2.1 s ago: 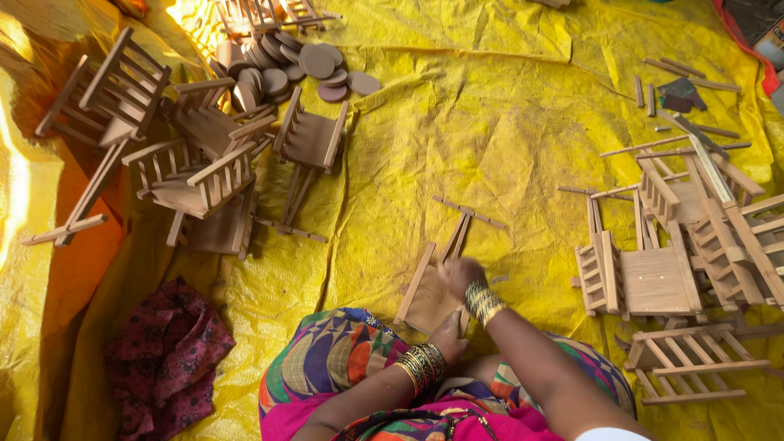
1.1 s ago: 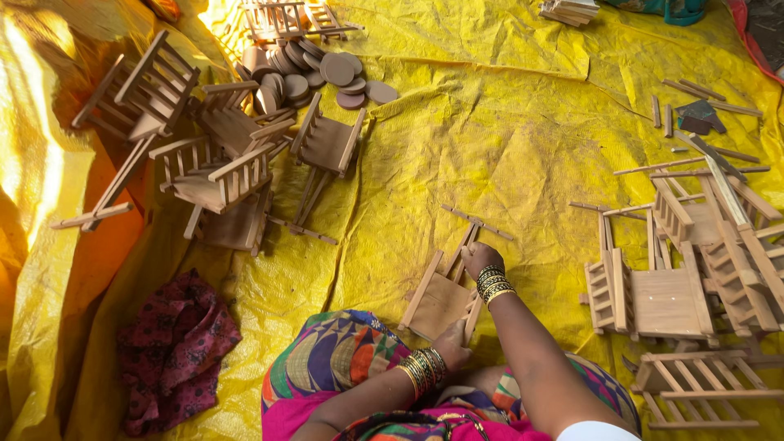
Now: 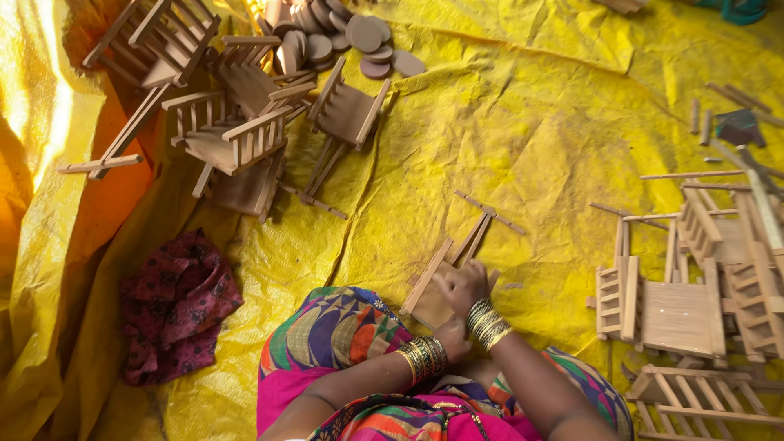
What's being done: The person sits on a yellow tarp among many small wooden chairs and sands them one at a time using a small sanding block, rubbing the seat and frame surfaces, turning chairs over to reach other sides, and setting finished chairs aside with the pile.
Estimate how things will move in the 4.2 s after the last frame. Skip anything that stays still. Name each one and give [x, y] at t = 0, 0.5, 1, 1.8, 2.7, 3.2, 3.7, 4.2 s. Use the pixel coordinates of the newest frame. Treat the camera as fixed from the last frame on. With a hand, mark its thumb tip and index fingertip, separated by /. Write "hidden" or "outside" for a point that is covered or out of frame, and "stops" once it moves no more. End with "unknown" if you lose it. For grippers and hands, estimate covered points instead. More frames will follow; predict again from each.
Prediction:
right hand: [436, 276]/[453, 289] [479, 229]/[486, 250] [482, 239]/[486, 259] [477, 236]/[484, 254] [475, 229]/[482, 240] [459, 251]/[467, 265] [455, 257]/[464, 270] [480, 231]/[487, 247]

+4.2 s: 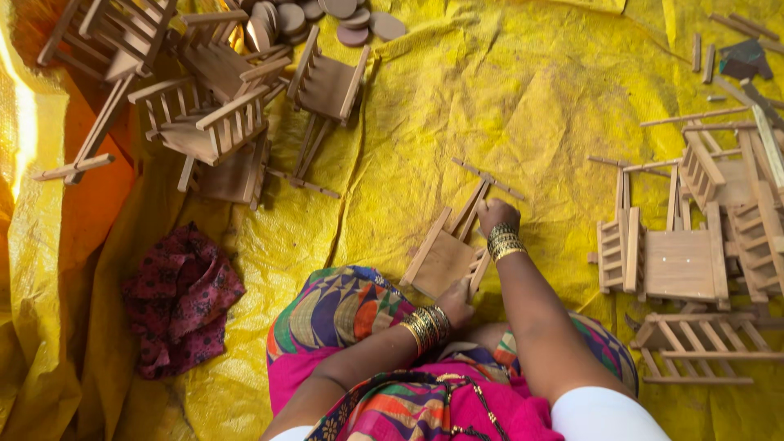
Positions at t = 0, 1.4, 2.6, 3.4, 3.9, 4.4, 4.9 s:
small wooden cart-shaped chair with T-shaped pole: [446, 252] [447, 263] [428, 241] [425, 235] [439, 239] [452, 237] [454, 241]
small grey sanding block: hidden hidden [466, 263] [455, 255] [470, 254] [484, 254] [502, 255]
left hand: [470, 302]/[471, 282] [465, 321]/[466, 299] [398, 235]/[383, 221] [403, 244]/[399, 237] [428, 263]/[424, 246] [441, 265]/[428, 238] [435, 256]/[412, 232]
right hand: [479, 196]/[487, 211] [478, 205]/[490, 222] [474, 242]/[480, 241] [457, 243]/[459, 234] [473, 241]/[477, 229] [486, 239]/[488, 229] [509, 244]/[530, 238]

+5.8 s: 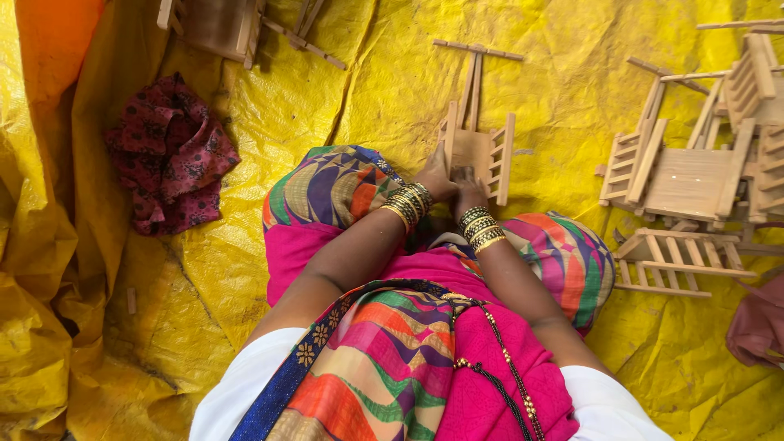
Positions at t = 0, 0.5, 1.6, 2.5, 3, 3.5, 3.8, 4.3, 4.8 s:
small wooden cart-shaped chair with T-shaped pole: [473, 148] [462, 134] [474, 151] [467, 141] [465, 145] [466, 138] [466, 146] [464, 144] [469, 136]
left hand: [463, 186]/[438, 134] [456, 188]/[438, 145] [453, 193]/[435, 148] [458, 184]/[443, 138] [460, 186]/[431, 138] [458, 185]/[431, 141] [459, 185]/[432, 137] [458, 191]/[447, 140] [462, 190]/[456, 137]
right hand: [452, 187]/[450, 168] [461, 142]/[461, 128] [458, 183]/[453, 160] [455, 153]/[450, 140] [452, 182]/[446, 166] [447, 167]/[448, 149] [448, 179]/[443, 165] [446, 161]/[438, 165] [436, 145]/[454, 121]

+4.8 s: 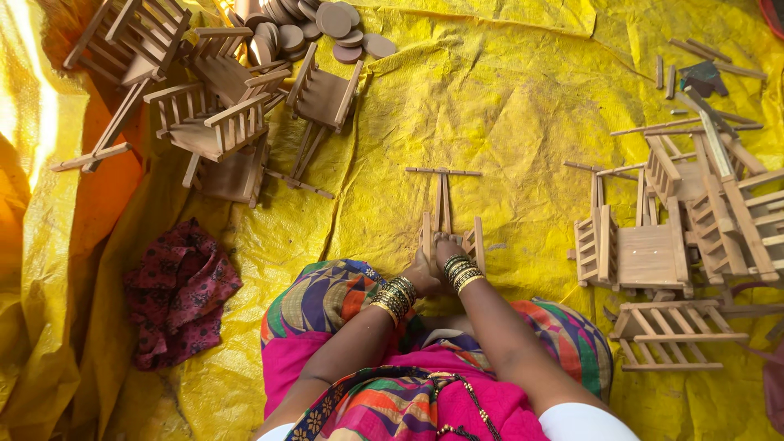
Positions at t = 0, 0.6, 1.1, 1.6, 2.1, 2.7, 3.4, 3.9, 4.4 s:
small wooden cart-shaped chair with T-shaped pole: [452, 238] [450, 241] [450, 248] [450, 240] [450, 240] [452, 248] [453, 247] [448, 237] [436, 248]
left hand: [455, 287]/[441, 240] [449, 285]/[421, 249] [453, 285]/[419, 243] [447, 287]/[426, 239] [452, 287]/[422, 245] [451, 288]/[417, 246] [456, 288]/[421, 247] [439, 277]/[424, 243] [426, 262]/[408, 239]
right hand: [424, 249]/[437, 226] [435, 260]/[437, 242] [443, 280]/[433, 267] [425, 252]/[437, 237] [433, 252]/[438, 234] [440, 277]/[435, 264] [447, 283]/[438, 267] [429, 255]/[429, 251] [483, 272]/[472, 262]

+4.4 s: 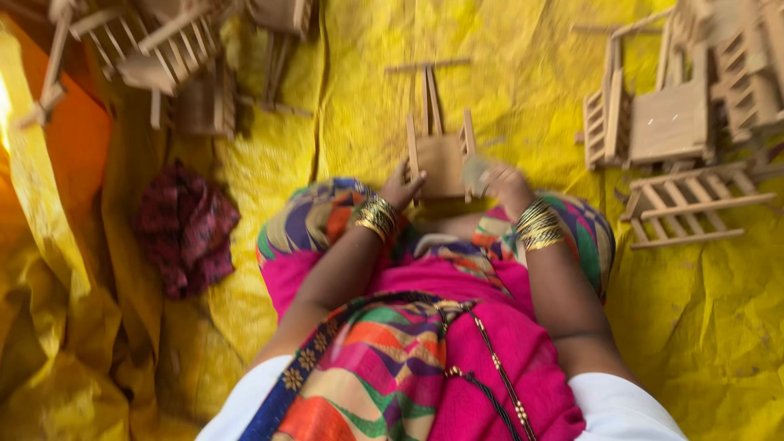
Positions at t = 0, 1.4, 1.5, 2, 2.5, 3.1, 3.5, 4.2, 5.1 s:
small wooden cart-shaped chair with T-shaped pole: [439, 154] [404, 118] [403, 118] [430, 134] [434, 132] [426, 139] [437, 142] [427, 143] [425, 138]
small grey sanding block: [477, 174] [479, 136] [476, 135] [457, 148] [465, 150] [459, 161] [459, 160] [444, 164] [456, 154]
left hand: [429, 171]/[409, 150] [387, 162]/[381, 138] [385, 154]/[377, 130] [403, 172]/[398, 146] [423, 177]/[400, 151] [374, 93]/[343, 74] [343, 59]/[338, 61] [426, 57]/[393, 40] [443, 29]/[405, 69]
right hand: [490, 173]/[479, 163] [491, 134]/[490, 128] [494, 132]/[491, 127] [463, 139]/[455, 134] [476, 136]/[471, 132] [466, 149]/[459, 152] [467, 147]/[459, 147] [450, 148]/[446, 153] [467, 137]/[461, 139]

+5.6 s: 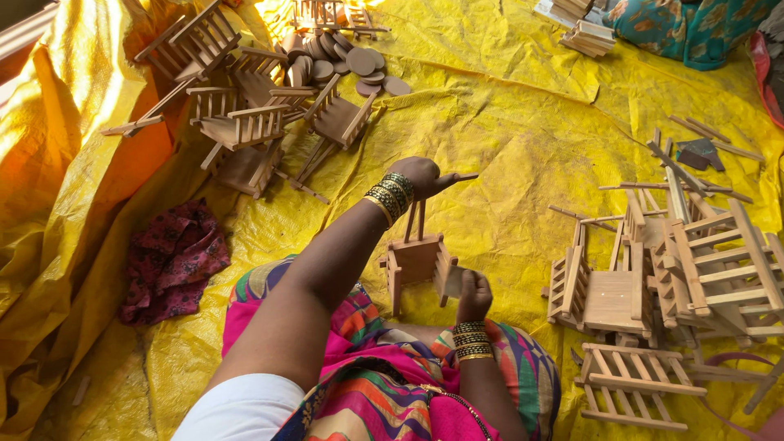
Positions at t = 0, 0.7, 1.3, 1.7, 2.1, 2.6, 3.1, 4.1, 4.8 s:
small grey sanding block: [454, 282] [451, 256] hidden hidden hidden hidden hidden hidden [444, 280]
left hand: [460, 177]/[423, 193] [472, 176]/[439, 200] [474, 181]/[441, 202] [468, 183]/[441, 203] [476, 181]/[445, 200] [481, 191]/[449, 208] [484, 201]/[451, 213] [473, 200]/[441, 205] [471, 199]/[436, 209]
right hand: [470, 271]/[464, 272] [458, 260]/[458, 250] [430, 255]/[426, 242] [422, 236]/[421, 224] [444, 245]/[441, 233] [423, 263]/[417, 250] [426, 242]/[423, 231] [412, 271]/[408, 260] [456, 283]/[456, 272]

